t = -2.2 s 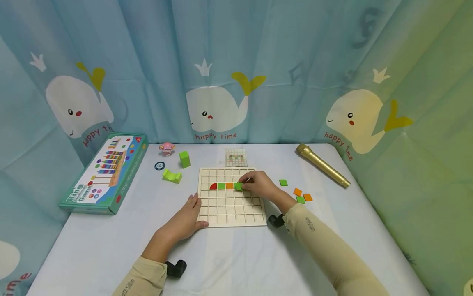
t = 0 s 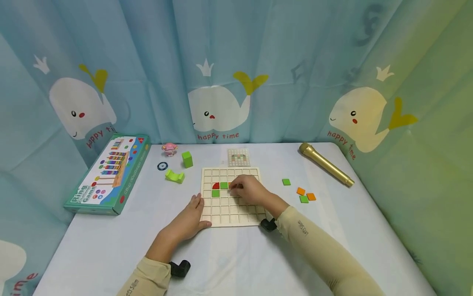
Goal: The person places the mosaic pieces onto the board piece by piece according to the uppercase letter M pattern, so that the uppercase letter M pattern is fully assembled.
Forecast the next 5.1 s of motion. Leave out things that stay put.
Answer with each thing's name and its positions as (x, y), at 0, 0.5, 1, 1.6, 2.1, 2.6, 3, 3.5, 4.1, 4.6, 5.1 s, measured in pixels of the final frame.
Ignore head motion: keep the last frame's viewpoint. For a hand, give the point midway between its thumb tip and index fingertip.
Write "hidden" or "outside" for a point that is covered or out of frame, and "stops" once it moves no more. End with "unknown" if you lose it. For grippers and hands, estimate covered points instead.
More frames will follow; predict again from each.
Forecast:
orange square mosaic tile: (301, 191) (301, 191) hidden hidden (300, 190) (297, 189) (285, 185) (266, 187) (247, 189) (233, 193) (224, 197)
right hand: (239, 191) (263, 186) (282, 184) (304, 185) (309, 190) (306, 188) (295, 184) (276, 185) (256, 187) (242, 190) (233, 194)

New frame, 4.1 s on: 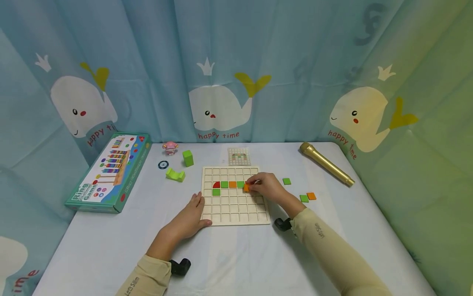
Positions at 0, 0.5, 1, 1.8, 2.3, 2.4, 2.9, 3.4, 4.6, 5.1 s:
orange square mosaic tile: (247, 188) (233, 192) (225, 196) (215, 200) stops
right hand: (256, 186) (243, 189) (234, 193) (225, 199) (227, 197) (231, 195) (258, 183) (279, 178) (294, 181) (289, 179)

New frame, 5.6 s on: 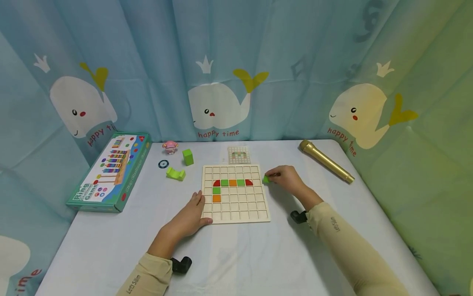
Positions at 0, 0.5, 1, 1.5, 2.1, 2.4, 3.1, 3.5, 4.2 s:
green square mosaic tile: (266, 180) (254, 182) (242, 186) (235, 189) stops
right hand: (276, 177) (263, 179) (252, 183) (244, 186) (242, 189) (244, 187) (275, 180) (292, 184) (309, 190)

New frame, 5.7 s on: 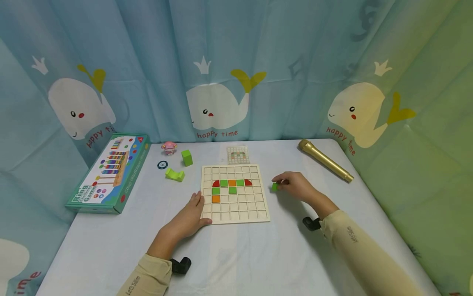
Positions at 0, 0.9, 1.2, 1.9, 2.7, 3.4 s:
green square mosaic tile: (275, 187) (250, 189) stops
right hand: (285, 184) (260, 188) (258, 188) (261, 188) (299, 185) (318, 192)

